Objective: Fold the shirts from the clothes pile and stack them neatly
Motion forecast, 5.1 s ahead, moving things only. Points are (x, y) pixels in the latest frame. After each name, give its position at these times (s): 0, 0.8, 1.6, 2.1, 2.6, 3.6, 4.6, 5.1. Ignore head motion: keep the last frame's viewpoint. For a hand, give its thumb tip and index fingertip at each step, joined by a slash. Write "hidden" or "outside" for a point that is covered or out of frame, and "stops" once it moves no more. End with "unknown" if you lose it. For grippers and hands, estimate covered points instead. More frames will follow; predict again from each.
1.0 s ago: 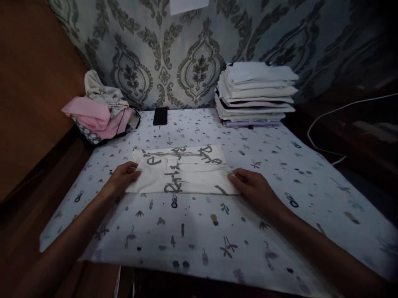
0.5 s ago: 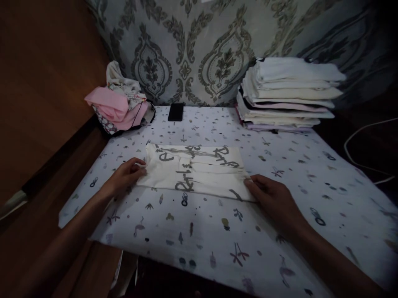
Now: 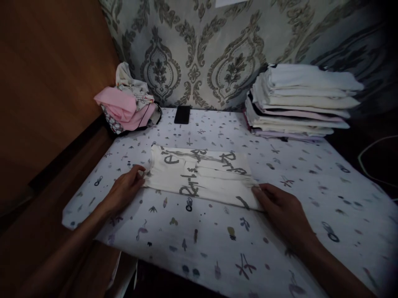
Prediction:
left hand: (144, 179)/(146, 173) (141, 183)/(141, 184) (163, 156)/(161, 157) (183, 177)/(184, 162) (202, 189)/(203, 168) (223, 192)/(226, 177) (248, 189)/(242, 167) (245, 180)/(240, 166)
right hand: (253, 188)/(252, 193) (253, 188)/(252, 193) (260, 188)/(255, 195) (257, 187)/(253, 193) (253, 188)/(250, 191) (261, 190)/(256, 184) (258, 195)/(264, 198) (254, 186)/(258, 180)

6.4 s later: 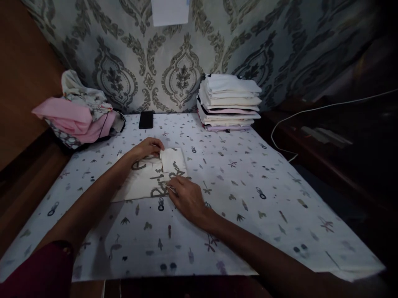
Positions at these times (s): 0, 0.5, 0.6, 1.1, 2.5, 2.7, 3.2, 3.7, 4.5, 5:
left hand: (162, 151)/(163, 150) (171, 152)/(170, 142) (169, 152)/(169, 143) (159, 154)/(163, 153) (160, 165)/(164, 159) (159, 165)/(164, 159) (156, 160)/(160, 156) (164, 153)/(167, 150) (167, 174)/(166, 172) (169, 185)/(168, 189)
right hand: (172, 187)/(168, 190) (174, 184)/(171, 187) (173, 184)/(169, 187) (164, 191)/(166, 191) (166, 166)/(167, 169) (167, 165)/(166, 168) (165, 166)/(163, 169) (165, 176)/(161, 165) (173, 185)/(169, 176) (181, 190)/(179, 194)

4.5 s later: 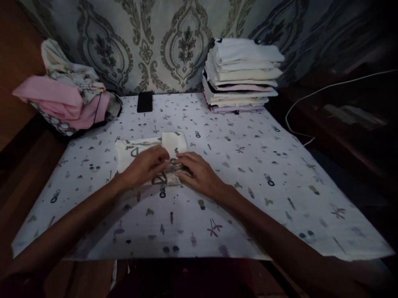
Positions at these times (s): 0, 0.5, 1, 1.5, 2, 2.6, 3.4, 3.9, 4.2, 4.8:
left hand: (168, 161)/(167, 159) (170, 173)/(169, 177) (163, 178)/(168, 180) (163, 154)/(166, 156) (165, 134)/(167, 135) (171, 132)/(168, 132) (168, 143)/(165, 130) (173, 152)/(172, 138) (179, 162)/(172, 143) unknown
right hand: (174, 173)/(170, 163) (184, 177)/(181, 181) (182, 183)/(179, 184) (176, 157)/(170, 154) (179, 134)/(172, 133) (176, 130)/(175, 136) (175, 132)/(175, 137) (175, 133)/(174, 135) (174, 136)/(170, 131) (162, 180)/(163, 151)

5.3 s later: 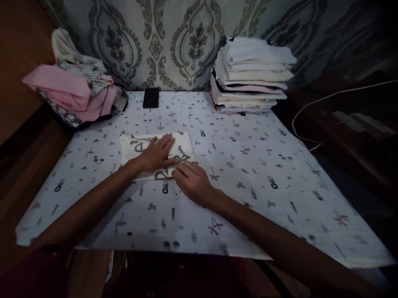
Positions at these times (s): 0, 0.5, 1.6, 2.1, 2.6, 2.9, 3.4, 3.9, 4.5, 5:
cream shirt with grey lettering: (156, 156) (156, 155) (157, 157) (156, 157) (152, 152) (135, 153) stops
left hand: (178, 158)/(175, 139) (178, 160)/(175, 140) (184, 128)/(183, 130) (173, 132)/(172, 133) (167, 127)/(164, 122) (147, 128)/(146, 124) (130, 127)/(132, 127) (125, 133)/(127, 130) (150, 126)/(135, 131) (150, 133)/(151, 134)
right hand: (176, 171)/(175, 178) (171, 178)/(167, 179) (188, 169)/(195, 177) (181, 165)/(192, 162) (174, 169)/(176, 168) (148, 173)/(146, 174) (132, 174)/(127, 177) (124, 179)/(122, 181) (121, 177)/(118, 163) (120, 177)/(117, 164)

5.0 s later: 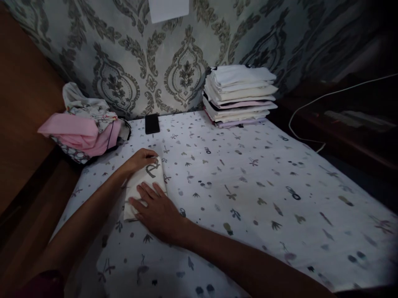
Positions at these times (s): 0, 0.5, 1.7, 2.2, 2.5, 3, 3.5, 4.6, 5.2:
left hand: (158, 161)/(159, 161) (162, 170)/(167, 167) (155, 209)/(161, 202) (154, 214)/(155, 212) (166, 229)/(160, 208) (174, 210)/(167, 218) (174, 222)/(170, 234) (141, 219)/(144, 221) (145, 212)/(148, 208)
right hand: (134, 213)/(129, 199) (134, 213)/(129, 199) (145, 173)/(140, 169) (145, 174)/(140, 170) (146, 173)/(140, 169) (146, 174)/(139, 170) (146, 174)/(139, 170) (153, 212)/(154, 203) (159, 207)/(160, 212)

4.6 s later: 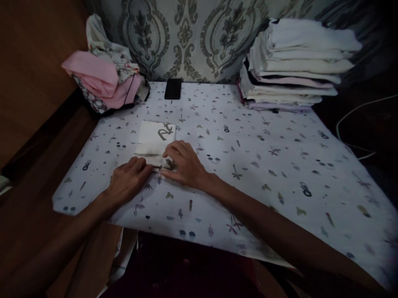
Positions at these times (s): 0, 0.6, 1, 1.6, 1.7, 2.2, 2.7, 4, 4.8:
left hand: (147, 169)/(149, 172) (151, 164)/(154, 163) (151, 160)/(150, 161) (147, 162)/(147, 165) (145, 164)/(146, 166) (138, 168)/(144, 168) (154, 148)/(157, 133) (177, 130)/(183, 122) (156, 123)/(153, 122)
right hand: (159, 164)/(161, 158) (165, 162)/(165, 168) (158, 170)/(157, 169) (161, 168)/(162, 171) (162, 169)/(162, 171) (170, 176)/(166, 178) (160, 145)/(155, 134) (140, 165)/(135, 152) (165, 160)/(175, 135)

